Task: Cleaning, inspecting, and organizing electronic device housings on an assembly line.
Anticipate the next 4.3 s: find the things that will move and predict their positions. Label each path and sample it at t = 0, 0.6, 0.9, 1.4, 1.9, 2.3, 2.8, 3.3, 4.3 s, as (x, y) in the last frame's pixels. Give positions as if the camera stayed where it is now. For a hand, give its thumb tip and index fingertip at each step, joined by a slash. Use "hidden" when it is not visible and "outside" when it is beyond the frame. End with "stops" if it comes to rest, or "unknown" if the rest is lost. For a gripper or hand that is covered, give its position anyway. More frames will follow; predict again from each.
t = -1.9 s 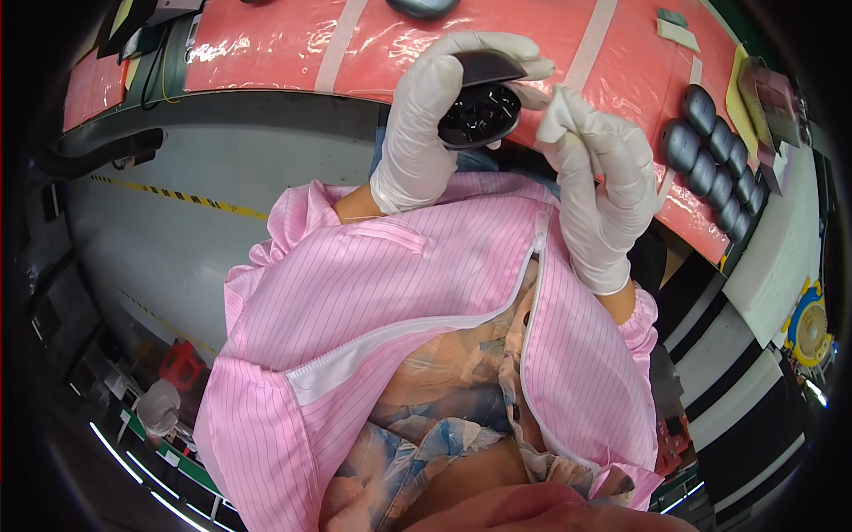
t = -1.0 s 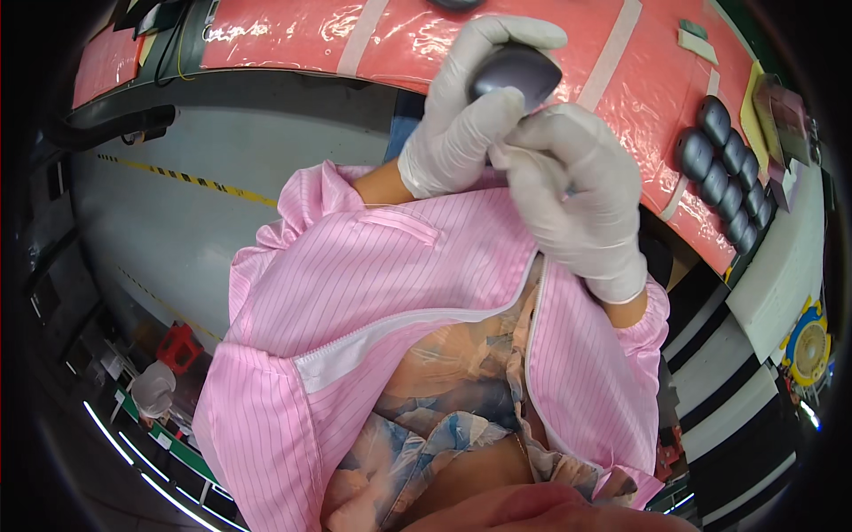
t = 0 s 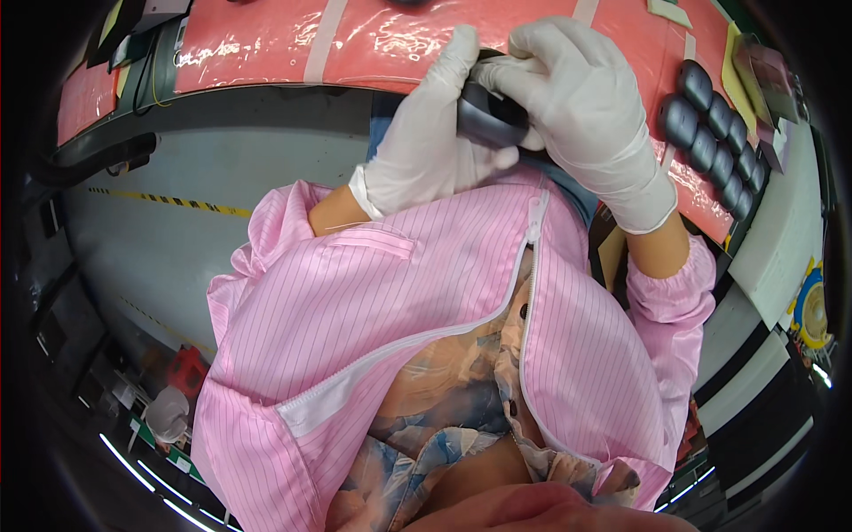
dark gray earbud case: (493, 106) (483, 79) (495, 91) (501, 102) (479, 81) (470, 71) (491, 75) (654, 42) (670, 50)
dark gray earbud case: hidden hidden hidden hidden hidden hidden outside outside (544, 63)
white cleaning cloth: (490, 74) (570, 46) (578, 45) (584, 45) (498, 111) (564, 27) (537, 35) (571, 30) hidden
left hand: (449, 30)/(536, 80) (431, 26)/(526, 62) (478, 51)/(542, 76) (478, 66)/(545, 90) (443, 36)/(505, 52) (469, 53)/(511, 34) (498, 116)/outside outside (532, 104)/(525, 47)
right hand: (538, 95)/(508, 65) (580, 72)/(557, 51) (574, 104)/(577, 26) (515, 152)/(516, 61) (549, 106)/(532, 84) (581, 50)/(573, 21) (565, 57)/(536, 23) (650, 52)/(669, 29) (588, 49)/(557, 17)

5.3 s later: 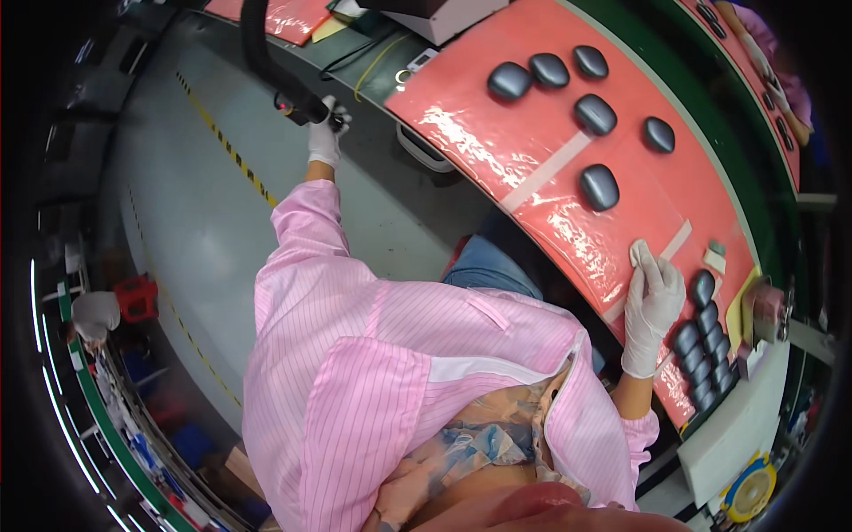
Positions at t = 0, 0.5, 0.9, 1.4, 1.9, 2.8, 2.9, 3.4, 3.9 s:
dark gray earbud case: (335, 121) (494, 195) (548, 238) (555, 247) (557, 257) (570, 268) (573, 270) (580, 256) (584, 263)
white cleaning cloth: (640, 253) (542, 225) (633, 263) (611, 265) (636, 284) (590, 303) (605, 296) (573, 269) (607, 285)
left hand: (311, 107)/(329, 104) (469, 139)/(524, 174) (554, 183)/(594, 230) (551, 196)/(596, 242) (558, 198)/(603, 245) (569, 257)/(602, 239) (570, 258)/(604, 238) (569, 240)/(599, 229) (580, 243)/(615, 233)
right hand: (643, 265)/(643, 247) (573, 242)/(566, 217) (611, 276)/(611, 258) (609, 279)/(611, 266) (628, 294)/(633, 278) (588, 318)/(587, 301) (593, 311)/(601, 293) (575, 290)/(570, 268) (597, 299)/(612, 278)

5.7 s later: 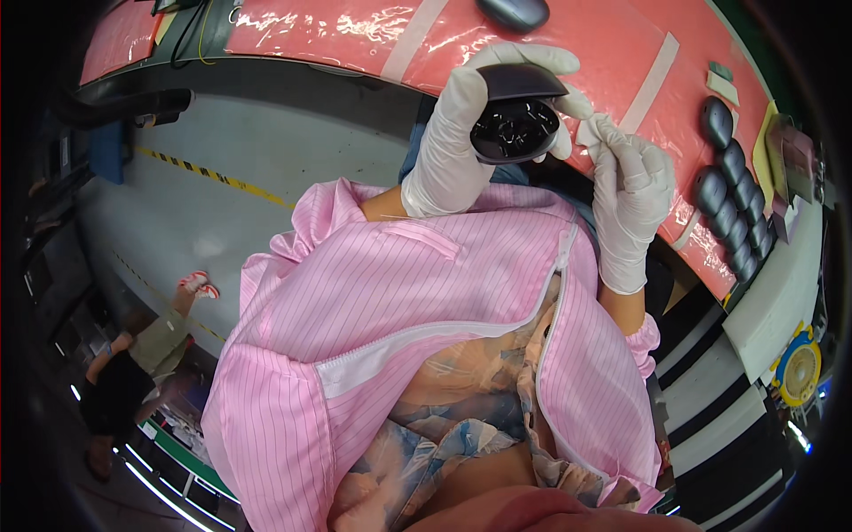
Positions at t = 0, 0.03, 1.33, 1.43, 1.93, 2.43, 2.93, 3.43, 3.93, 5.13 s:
dark gray earbud case: (514, 113) (515, 111) (513, 79) (509, 80) (506, 101) (500, 93) (512, 84) (522, 71) (517, 61) (524, 74)
white cleaning cloth: (590, 133) (590, 134) (795, 126) (666, 59) (519, 134) (546, 150) hidden hidden hidden (557, 97)
left hand: (436, 55)/(564, 63) (433, 57)/(561, 61) (448, 22)/(542, 41) (453, 19)/(544, 42) (460, 41)/(534, 52) (441, 48)/(535, 53) (492, 54)/(536, 45) (526, 50)/(549, 42) (527, 43)/(533, 28) (530, 62)/(549, 45)
right hand: (594, 149)/(603, 124) (598, 150)/(607, 123) (787, 130)/(785, 113) (681, 89)/(681, 61) (544, 140)/(526, 118) (544, 162)/(532, 130) (522, 133)/(503, 98) (540, 117)/(528, 98) (532, 102)/(526, 83) (550, 126)/(535, 106)

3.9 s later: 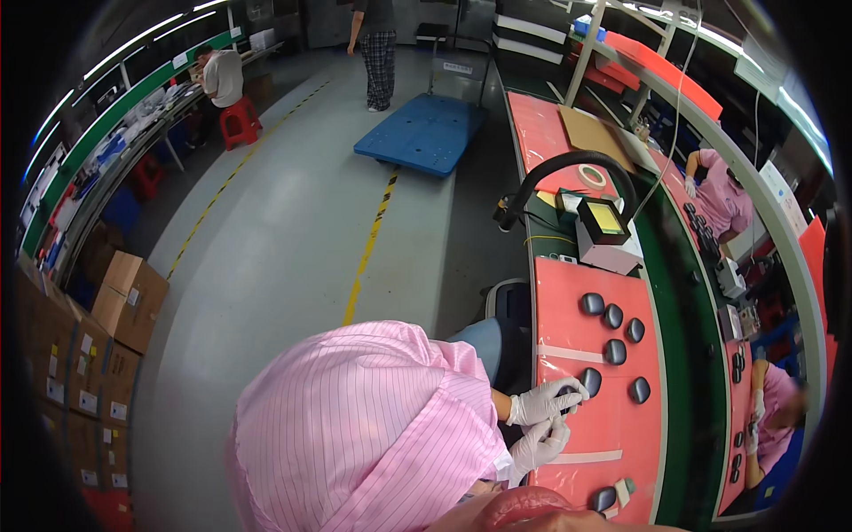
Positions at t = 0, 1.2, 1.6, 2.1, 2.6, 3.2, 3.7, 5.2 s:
dark gray earbud case: (567, 399) (565, 403) (506, 360) (500, 302) (494, 264) (543, 336) (542, 364) (530, 370)
white cleaning cloth: hidden (559, 424) (574, 463) (573, 456) (572, 450) (573, 432) (553, 385) (535, 402)
left hand: (580, 396)/(585, 398) (574, 400)/(583, 406) (519, 349)/(526, 360) (506, 235)/(499, 232) (503, 249)/(501, 261) (552, 292)/(567, 340) (555, 330)/(567, 359) (543, 343)/(552, 357)
right hand: (547, 418)/(555, 411) (540, 432)/(551, 416) (568, 469)/(578, 454) (570, 452)/(579, 443) (564, 449)/(567, 441) (564, 438)/(578, 423) (531, 394)/(547, 373) (541, 400)/(546, 390)

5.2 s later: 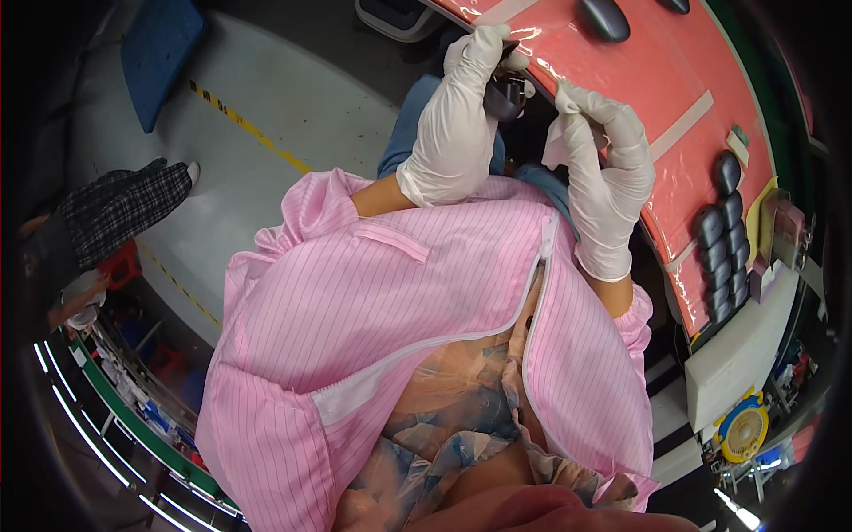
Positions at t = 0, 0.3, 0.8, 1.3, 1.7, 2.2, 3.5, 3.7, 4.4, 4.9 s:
dark gray earbud case: (505, 88) (516, 76) (509, 74) (518, 98) (529, 108) (543, 129) (552, 107) (559, 110) (562, 103) (566, 105)
white cleaning cloth: (560, 128) (508, 99) (516, 101) (609, 146) (522, 152) (541, 192) (566, 123) (543, 140) (565, 118) (550, 132)
left hand: (474, 36)/(513, 34) (484, 33)/(521, 44) (479, 98)/(537, 40) (420, 30)/(557, 39) (445, 62)/(557, 38) (500, 103)/(590, 66) (553, 103)/(581, 77) (541, 90)/(586, 87) (554, 86)/(587, 83) (560, 86)/(590, 89)
right hand: (566, 117)/(561, 97) (535, 123)/(511, 94) (536, 127)/(526, 103) (617, 146)/(625, 122) (542, 164)/(531, 146) (552, 188)/(543, 170) (555, 145)/(555, 120) (542, 163)/(542, 139) (563, 147)/(557, 112) (558, 155)/(541, 125)

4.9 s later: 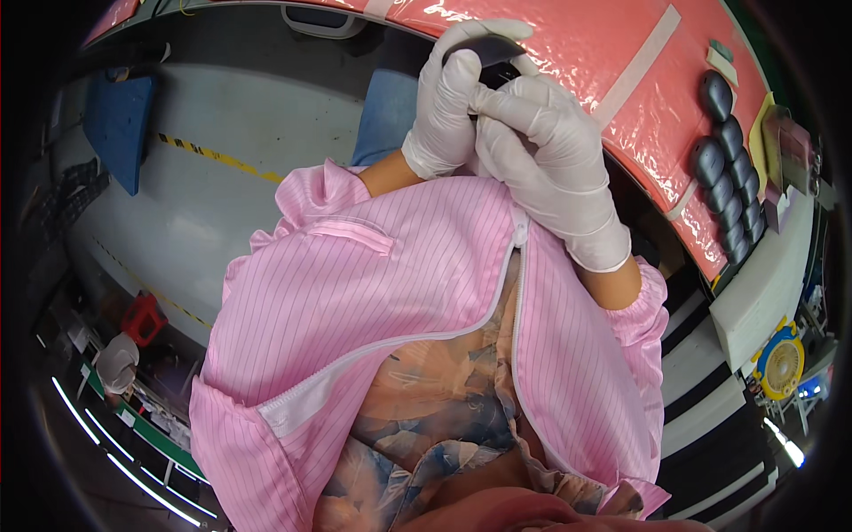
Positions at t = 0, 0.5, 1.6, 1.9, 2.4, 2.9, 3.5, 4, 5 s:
dark gray earbud case: (487, 66) (495, 89) (500, 80) (505, 76) (504, 77) (501, 79) (205, 69) (206, 54) (287, 76)
white cleaning cloth: (481, 101) (611, 80) (524, 118) (628, 88) (576, 84) (603, 88) (617, 79) (608, 71) (594, 96)
left hand: (463, 50)/(518, 37) (425, 41)/(550, 46) (455, 27)/(537, 39) (451, 27)/(541, 38) (460, 25)/(538, 38) (458, 31)/(536, 41) (183, 76)/(211, 46) (184, 58)/(202, 42) (236, 63)/(304, 27)
right hand: (498, 124)/(466, 97) (630, 118)/(637, 83) (553, 135)/(534, 106) (643, 111)/(656, 78) (577, 96)/(565, 74) (609, 106)/(595, 69) (685, 98)/(672, 55) (719, 134)/(710, 103) (617, 111)/(611, 88)

